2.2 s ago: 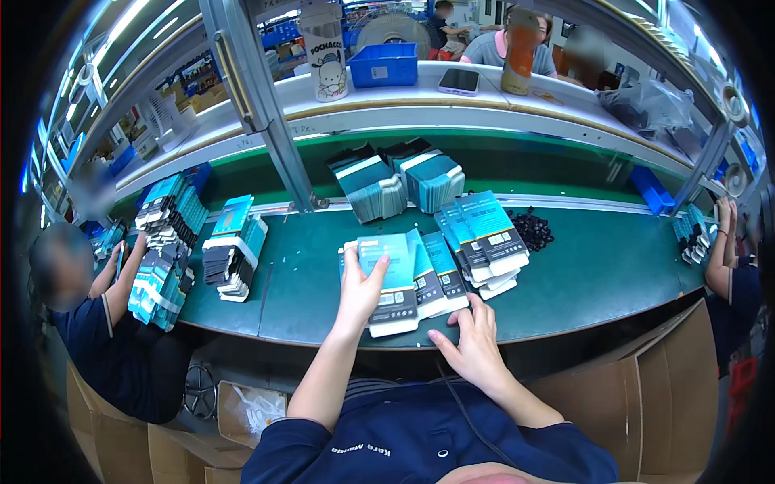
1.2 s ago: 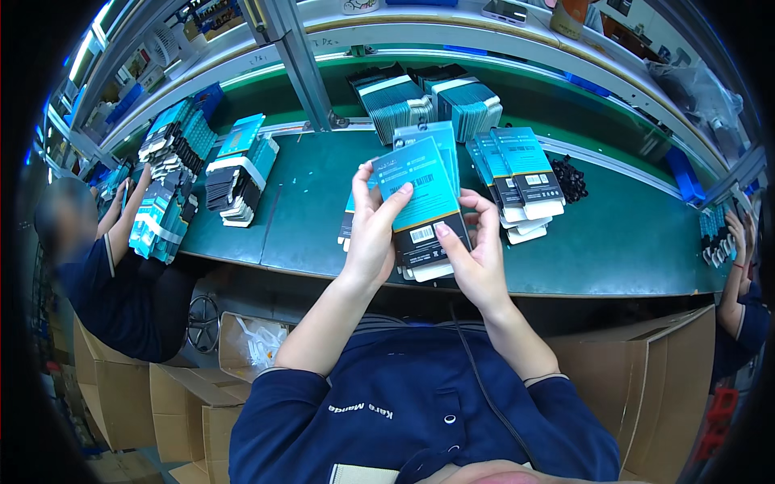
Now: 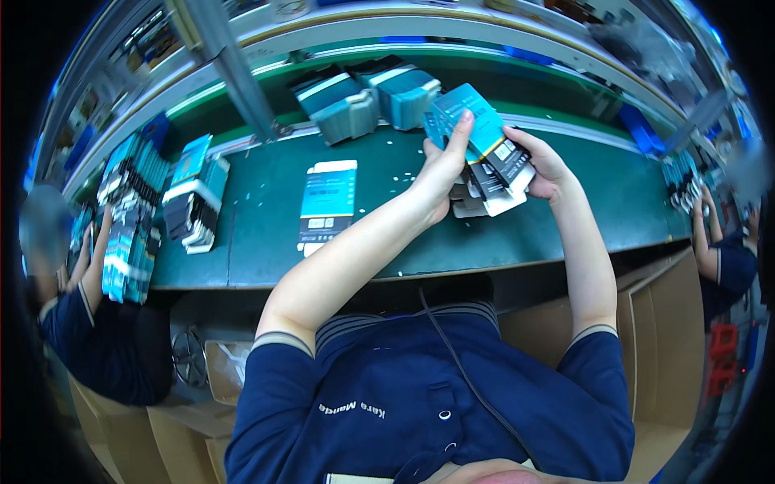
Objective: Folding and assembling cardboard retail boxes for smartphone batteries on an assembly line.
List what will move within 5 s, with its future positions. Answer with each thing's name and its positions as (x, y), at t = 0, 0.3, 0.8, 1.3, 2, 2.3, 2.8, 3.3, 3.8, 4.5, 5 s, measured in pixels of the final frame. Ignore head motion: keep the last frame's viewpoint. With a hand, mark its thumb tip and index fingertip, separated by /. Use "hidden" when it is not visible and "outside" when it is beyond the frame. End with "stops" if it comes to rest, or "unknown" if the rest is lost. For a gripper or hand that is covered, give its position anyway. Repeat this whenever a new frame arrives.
small stack of flat teal battery boxes: (480, 136) (565, 159) hidden hidden hidden hidden hidden hidden hidden hidden hidden
large stack of flat teal battery boxes: (478, 157) (551, 168) (709, 327) hidden hidden hidden hidden hidden hidden hidden hidden
teal and black battery box: (327, 207) (327, 207) (327, 207) (327, 207) (335, 209) (338, 210) (374, 154) (400, 171) (402, 177) (404, 176) (403, 191)
small black plastic hook: hidden hidden hidden hidden hidden hidden (435, 111) (403, 118) hidden hidden hidden
left hand: (470, 115)/(447, 136) (584, 181)/(506, 134) (697, 326)/(711, 276) (482, 260)/(498, 225) (335, 220)/(295, 170) (348, 208)/(308, 155) (375, 131)/(370, 113) (389, 136)/(389, 118) (392, 144)/(393, 127) (400, 151)/(400, 116) (384, 143)/(392, 137)
right hand: (507, 127)/(487, 136) (594, 173)/(569, 167) (697, 383)/(698, 386) (580, 224)/(587, 218) (547, 165)/(554, 145) (555, 152)/(553, 149) (442, 116)/(443, 110) (401, 126)/(403, 111) (400, 124)/(406, 113) (408, 119)/(410, 102) (393, 131)/(390, 124)

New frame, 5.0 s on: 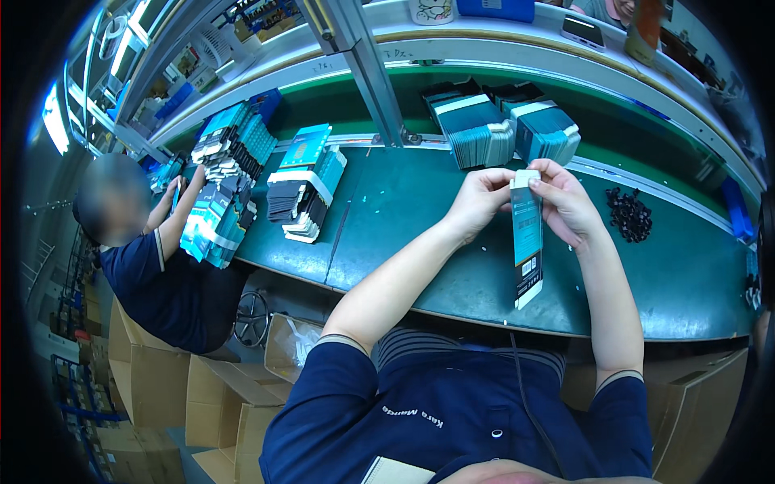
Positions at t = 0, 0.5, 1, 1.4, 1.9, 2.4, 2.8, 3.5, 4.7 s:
teal and black battery box: (527, 238) (525, 243) (507, 213) (484, 176) (498, 188) (513, 215) (515, 230) (513, 243) hidden
left hand: (521, 186)/(529, 181) (510, 187)/(495, 190) (520, 192)/(538, 199) (474, 142)/(508, 145) (480, 148)/(503, 159) (492, 157)/(493, 164) (497, 159)/(503, 157) (489, 167)/(496, 177) (409, 244)/(406, 233)
right hand: (534, 178)/(531, 169) (518, 186)/(518, 174) (543, 167)/(545, 152) (527, 179)/(517, 194) (529, 178)/(531, 170) (529, 167)/(528, 155) (545, 156)/(533, 164) (530, 173)/(535, 176) (732, 355)/(731, 341)

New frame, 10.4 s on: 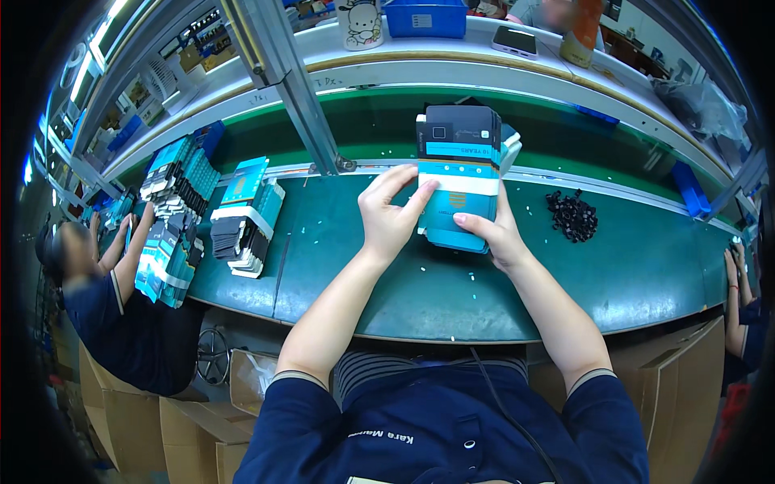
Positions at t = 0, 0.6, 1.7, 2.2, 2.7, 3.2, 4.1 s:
bundle of flat teal battery boxes: (459, 178) (468, 176) (490, 154) (484, 161) (444, 202) (450, 272) (420, 232)
white paper band: (458, 184) (465, 196) (216, 364) (267, 398) hidden hidden hidden
left hand: (427, 185)/(419, 163) (421, 189)/(420, 180) (215, 399)/(220, 400) (250, 405)/(254, 408) (293, 293)/(285, 284) (404, 308)/(469, 249) (433, 221)/(380, 181)
right hand: (460, 215)/(469, 171) (455, 220)/(516, 159) (552, 182)/(515, 170) (538, 175)/(504, 165) (507, 193)/(468, 195) (468, 213)/(439, 232) (441, 221)/(464, 180)

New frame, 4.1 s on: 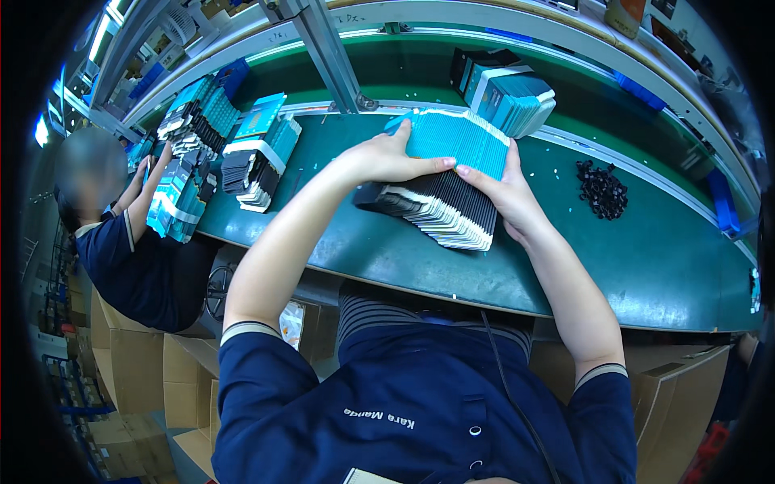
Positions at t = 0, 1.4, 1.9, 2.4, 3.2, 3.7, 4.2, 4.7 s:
bundle of flat teal battery boxes: (438, 178) (423, 171) (421, 171) (414, 172) (409, 160) (390, 160) stops
teal and black battery box: hidden hidden hidden hidden hidden (433, 140) (417, 116) (493, 178)
small black plastic hook: hidden hidden hidden hidden hidden hidden (587, 163) (560, 129)
left hand: (452, 167)/(402, 121) (368, 151)/(345, 125) (403, 141)/(377, 106) (433, 166)/(406, 116) (434, 157)/(396, 118) (444, 144)/(411, 99) (420, 109)/(406, 89) (489, 153)/(498, 139)
right hand: (460, 167)/(491, 130) (474, 173)/(504, 132) (490, 138)/(501, 122) (423, 223)/(446, 156) (432, 216)/(450, 143) (505, 138)/(511, 121) (590, 165)/(592, 164) (563, 138)/(566, 136)

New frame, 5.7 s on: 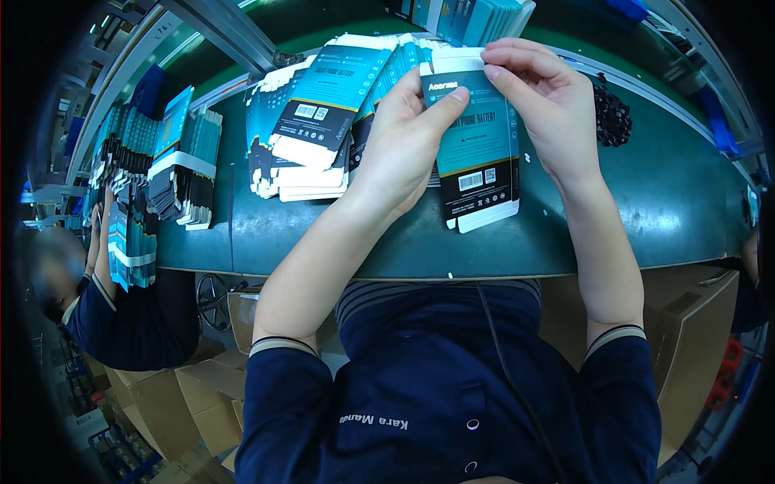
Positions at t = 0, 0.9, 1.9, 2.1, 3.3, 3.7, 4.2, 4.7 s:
teal and black battery box: (475, 140) (478, 143) (498, 169) (498, 182) (387, 73) (426, 87) (472, 150) (471, 160)
left hand: (467, 91)/(468, 67) (481, 98)/(486, 71) (475, 85)/(489, 74) (478, 97)/(484, 84) (359, 32)/(446, 26) (376, 34)/(418, 37) (435, 64)/(443, 71) (432, 54)/(436, 53)
right hand: (494, 71)/(488, 55) (494, 67)/(498, 45) (513, 80)/(486, 56) (504, 99)/(479, 76) (474, 73)/(465, 111) (474, 63)/(467, 98) (513, 61)/(494, 52) (492, 52)/(485, 44)

